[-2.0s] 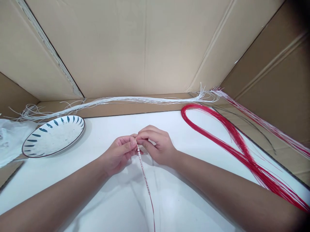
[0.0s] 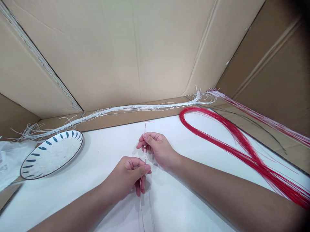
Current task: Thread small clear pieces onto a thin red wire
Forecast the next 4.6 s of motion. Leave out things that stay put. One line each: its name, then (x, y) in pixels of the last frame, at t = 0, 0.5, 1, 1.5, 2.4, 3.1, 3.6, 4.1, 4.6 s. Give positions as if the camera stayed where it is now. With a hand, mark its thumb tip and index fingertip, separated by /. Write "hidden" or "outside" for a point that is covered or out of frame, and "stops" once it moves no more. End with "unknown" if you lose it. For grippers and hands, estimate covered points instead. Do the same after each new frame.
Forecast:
thin red and white wire with small clear pieces: (145, 162) (146, 164) (147, 166) (147, 166) (144, 166) (146, 167) (143, 175) stops
left hand: (153, 164)/(150, 176) (153, 165)/(150, 180) (153, 166)/(149, 182) (155, 167)/(149, 183) (150, 163)/(145, 182) (141, 153)/(140, 163) (134, 145)/(132, 144) (135, 145)/(130, 147) (132, 142)/(129, 142)
right hand: (142, 132)/(140, 142) (146, 127)/(144, 136) (146, 127)/(140, 133) (142, 132)/(140, 141) (139, 137)/(138, 144) (137, 139)/(140, 148) (131, 155)/(143, 160) (130, 158)/(143, 162) (130, 163)/(142, 167)

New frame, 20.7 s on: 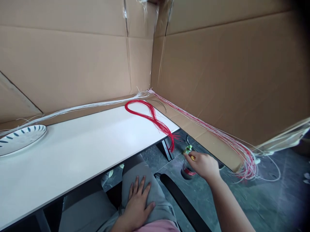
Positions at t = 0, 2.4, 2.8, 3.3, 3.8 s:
cola bottle with red label and yellow cap: (189, 168) (176, 168) (178, 178) (181, 191) (184, 207)
left hand: (151, 202)/(151, 182) (140, 204)/(139, 186) (137, 199)/(136, 184) (109, 161)/(108, 150) (114, 160)/(113, 151)
right hand: (185, 154)/(191, 162) (171, 162)/(170, 164) (147, 180)/(144, 179) (141, 118)/(140, 117) (159, 119)/(162, 120)

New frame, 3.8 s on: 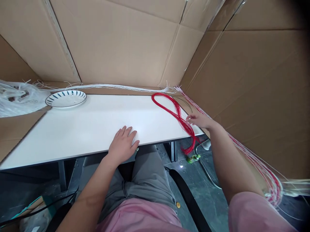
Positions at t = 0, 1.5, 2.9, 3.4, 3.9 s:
left hand: (137, 141)/(135, 133) (174, 117)/(177, 112) (174, 119)/(175, 112) (175, 117)/(177, 109) (148, 101)/(159, 108)

